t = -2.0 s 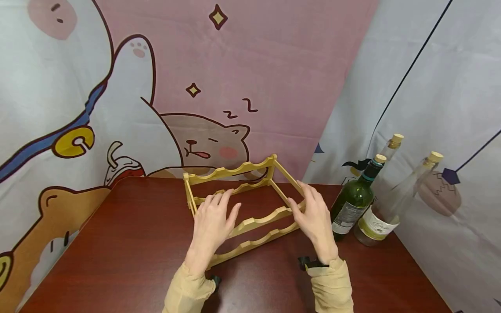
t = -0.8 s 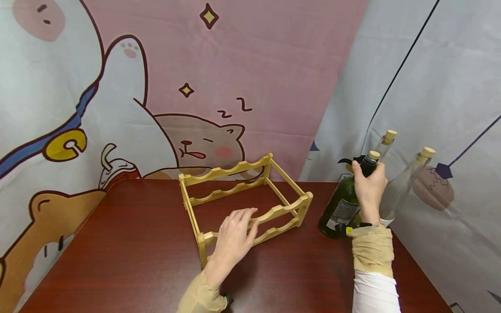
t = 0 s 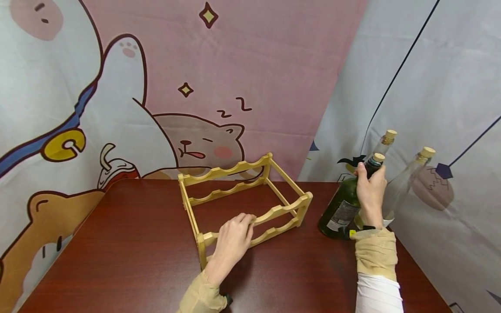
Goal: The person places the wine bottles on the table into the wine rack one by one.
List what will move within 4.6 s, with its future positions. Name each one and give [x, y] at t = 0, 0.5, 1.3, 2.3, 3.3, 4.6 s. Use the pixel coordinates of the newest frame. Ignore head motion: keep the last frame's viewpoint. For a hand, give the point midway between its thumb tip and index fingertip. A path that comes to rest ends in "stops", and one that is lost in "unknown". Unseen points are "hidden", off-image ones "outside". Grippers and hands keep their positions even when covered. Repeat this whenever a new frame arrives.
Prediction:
dark green wine bottle: [348, 198] [353, 200] hidden [331, 210] [324, 210] [323, 212]
left hand: [257, 223] [257, 223] [256, 223] [280, 225] [308, 227] [308, 227]

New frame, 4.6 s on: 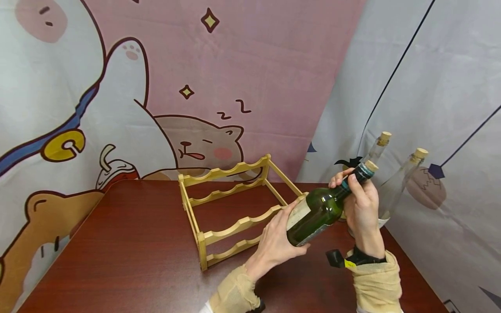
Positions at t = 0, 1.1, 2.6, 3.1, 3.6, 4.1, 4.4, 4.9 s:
dark green wine bottle: [321, 210] [313, 213] [307, 225] [308, 227] [311, 231] [313, 232] [316, 233] [324, 236]
left hand: [306, 226] [297, 228] [298, 234] [298, 236] [300, 239] [308, 239] [293, 221] [270, 215]
right hand: [351, 175] [354, 174] [341, 209] [346, 221] [349, 229] [351, 231] [356, 233] [364, 239]

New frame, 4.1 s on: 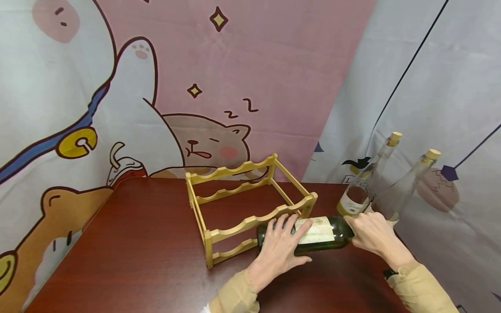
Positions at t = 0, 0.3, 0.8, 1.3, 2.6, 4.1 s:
dark green wine bottle: [319, 233] [323, 234] [331, 237] [335, 237] [330, 235] [299, 224]
left hand: [314, 240] [299, 221] [276, 214] [273, 224] [266, 222] [266, 221]
right hand: [358, 232] [364, 234] [372, 241] [375, 249] [369, 258] [332, 249]

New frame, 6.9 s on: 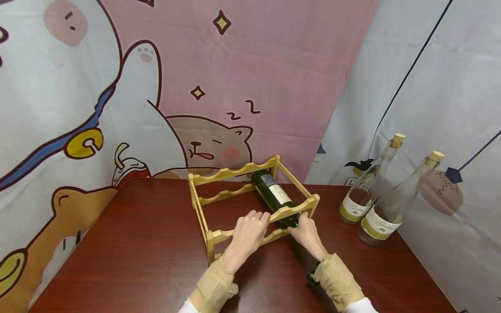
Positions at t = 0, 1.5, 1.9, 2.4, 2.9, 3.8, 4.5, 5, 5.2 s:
right hand: [298, 226] [290, 220] [289, 221] [291, 223] [293, 225] [295, 235] [297, 230] stops

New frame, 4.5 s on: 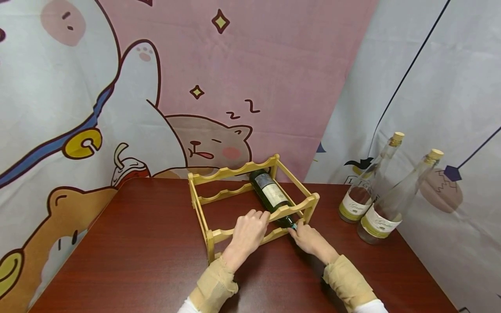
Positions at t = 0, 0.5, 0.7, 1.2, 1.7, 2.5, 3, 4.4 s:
right hand: [297, 229] [296, 229] [295, 229] [294, 229] [293, 232] [294, 231] [301, 223] [433, 162]

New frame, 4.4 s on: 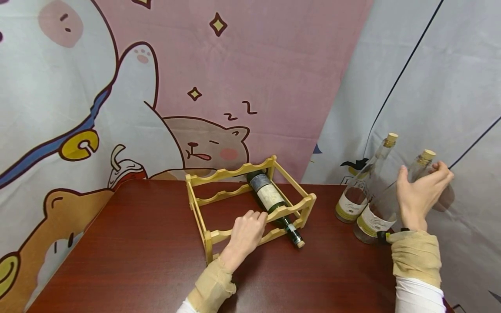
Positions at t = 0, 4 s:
clear glass wine bottle with cork: [390, 200] [378, 195]
right hand: [425, 162] [406, 158]

